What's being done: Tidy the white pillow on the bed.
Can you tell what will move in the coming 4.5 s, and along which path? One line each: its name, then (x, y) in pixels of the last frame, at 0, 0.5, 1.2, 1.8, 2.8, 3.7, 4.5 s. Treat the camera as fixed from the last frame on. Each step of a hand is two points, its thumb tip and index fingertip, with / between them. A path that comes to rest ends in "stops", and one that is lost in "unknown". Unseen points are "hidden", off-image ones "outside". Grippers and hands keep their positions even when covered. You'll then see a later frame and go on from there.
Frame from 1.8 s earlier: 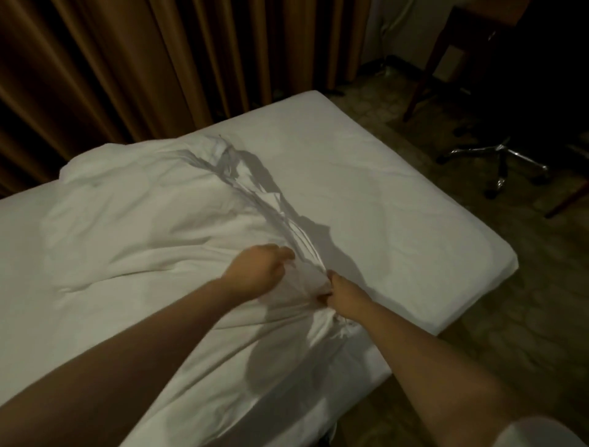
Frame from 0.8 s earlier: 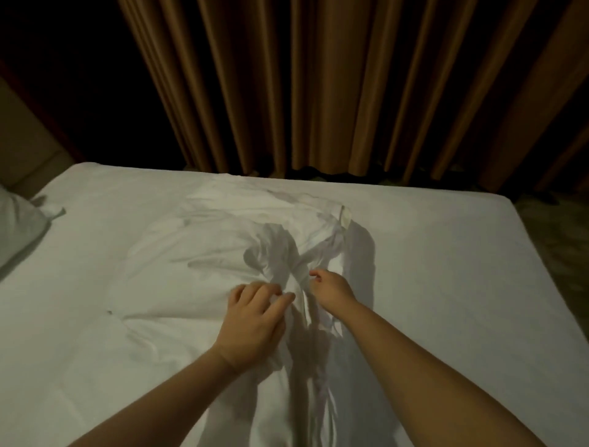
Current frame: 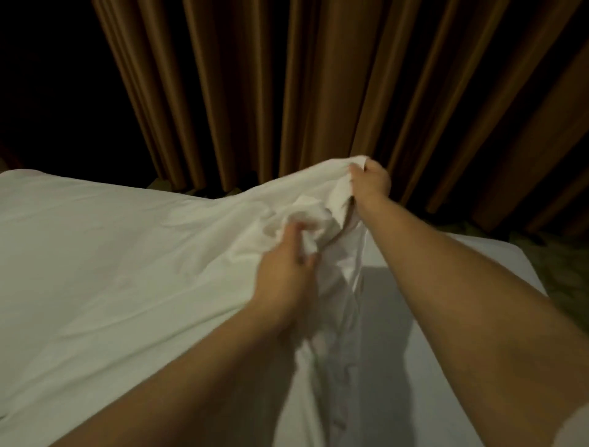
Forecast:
folded white duvet: (202, 318) (199, 342) (176, 371) outside outside outside outside
left hand: (310, 249)/(306, 223) (307, 328)/(306, 316) (299, 407)/(294, 387) outside outside unknown
right hand: (356, 160)/(357, 157) (301, 290)/(311, 302) (306, 358)/(326, 349) outside outside unknown

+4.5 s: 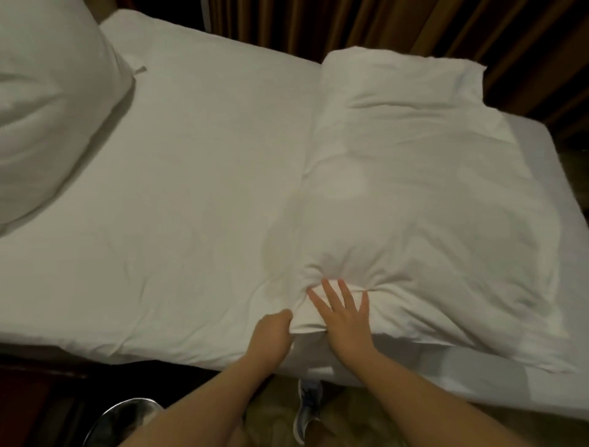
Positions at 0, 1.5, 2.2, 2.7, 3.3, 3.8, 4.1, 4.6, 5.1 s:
folded white duvet: (423, 203) (430, 176) (492, 202) (470, 173) (397, 165) (376, 192) (378, 187) (410, 156) (383, 163)
left hand: (290, 323)/(288, 320) (506, 266)/(499, 248) (565, 281)/(523, 275) (422, 174)/(402, 154) (359, 164)/(330, 170) (336, 186)/(318, 175) (342, 173)/(318, 174) (415, 130)/(406, 122) (355, 161)/(358, 149)
right hand: (331, 343)/(309, 295) (498, 276)/(487, 277) (538, 269)/(532, 250) (464, 182)/(458, 157) (414, 169)/(446, 170) (400, 185)/(405, 187) (405, 180)/(428, 177) (399, 150)/(404, 132) (405, 175)/(399, 158)

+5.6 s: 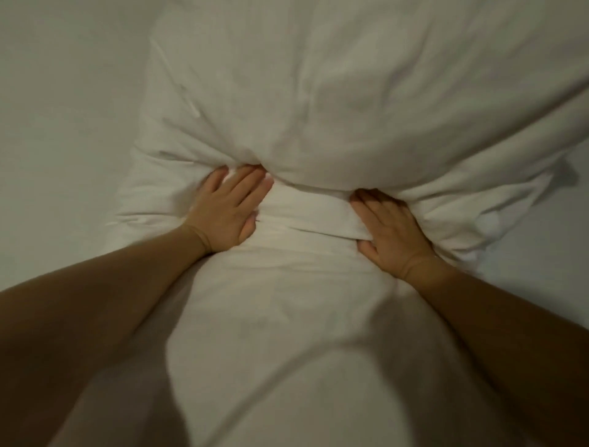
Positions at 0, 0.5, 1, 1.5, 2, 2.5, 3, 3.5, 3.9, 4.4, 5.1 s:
folded white duvet: (313, 207) (305, 231) (304, 233) (298, 224) (294, 286) outside (252, 442) (277, 370) outside outside hidden
left hand: (254, 208)/(265, 177) (227, 242)/(254, 222) (184, 237)/(216, 217) (201, 232)/(225, 211) (59, 410)/(85, 360) outside outside outside outside outside unknown
right hand: (359, 236)/(355, 192) (366, 250)/(352, 236) (397, 255)/(379, 247) (393, 258)/(366, 234) (432, 412)/(432, 410) outside outside outside outside outside unknown

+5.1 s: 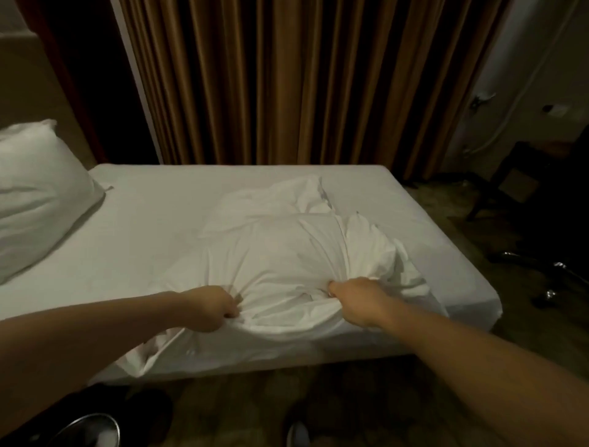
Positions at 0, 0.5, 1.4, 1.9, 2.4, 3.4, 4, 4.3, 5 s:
folded white duvet: (285, 267) (299, 232) (279, 202) (282, 199) (286, 196) (269, 255) (272, 259) (271, 259) (269, 219)
left hand: (222, 314)/(237, 317) (244, 215)/(260, 223) (272, 160)/(272, 162) unknown
right hand: (342, 297)/(330, 291) (342, 214)/(340, 210) (307, 172)/(305, 178) unknown

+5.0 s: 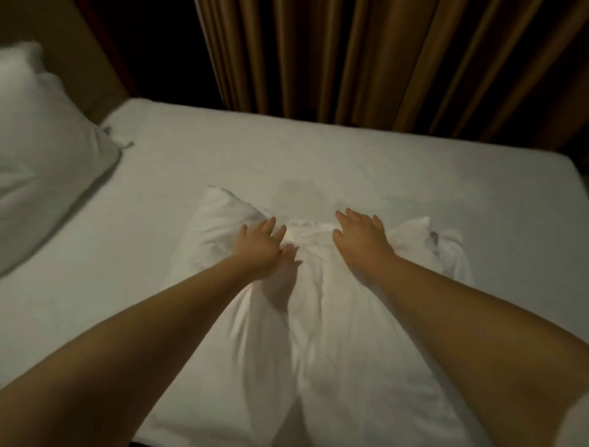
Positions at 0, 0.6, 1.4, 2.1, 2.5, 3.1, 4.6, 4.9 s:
folded white duvet: (318, 332) (318, 332) (318, 332) (318, 332) (318, 332) (318, 332) (318, 332) (316, 296)
white pillow: (41, 152) (41, 152) (41, 152) (52, 203) (94, 175) (274, 119) (277, 192) (277, 192)
left hand: (292, 243)/(284, 221) (83, 183)/(90, 168) outside outside outside outside (283, 230)/(290, 204) (321, 230)/(312, 214)
right hand: (337, 229)/(338, 210) (122, 158)/(134, 150) outside outside outside/(15, 85) outside (305, 242)/(331, 219) (329, 236)/(355, 212)

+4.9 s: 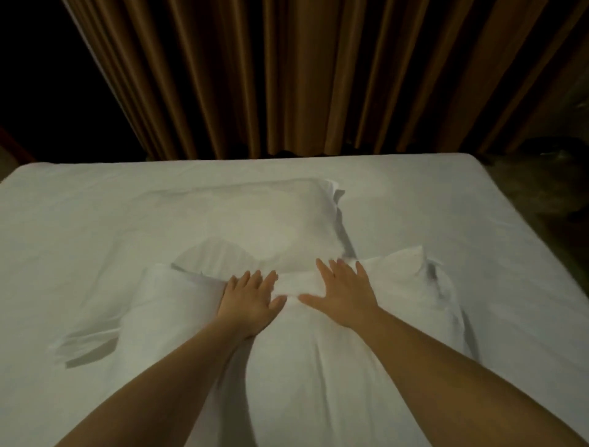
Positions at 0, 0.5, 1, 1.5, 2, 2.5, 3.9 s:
folded white duvet: (299, 359) (304, 349) (296, 359) (291, 373) (287, 363) (292, 386) (292, 431)
left hand: (291, 293)/(274, 269) (297, 308)/(273, 292) (294, 335)/(273, 323) (296, 352)/(272, 336) (291, 343)/(273, 302) (293, 368)/(269, 349) (286, 385)/(267, 345)
right hand: (299, 293)/(318, 257) (301, 316)/(309, 287) (299, 335)/(304, 303) (295, 350)/(295, 311) (290, 347)/(287, 330) (294, 372)/(298, 352) (288, 383)/(291, 361)

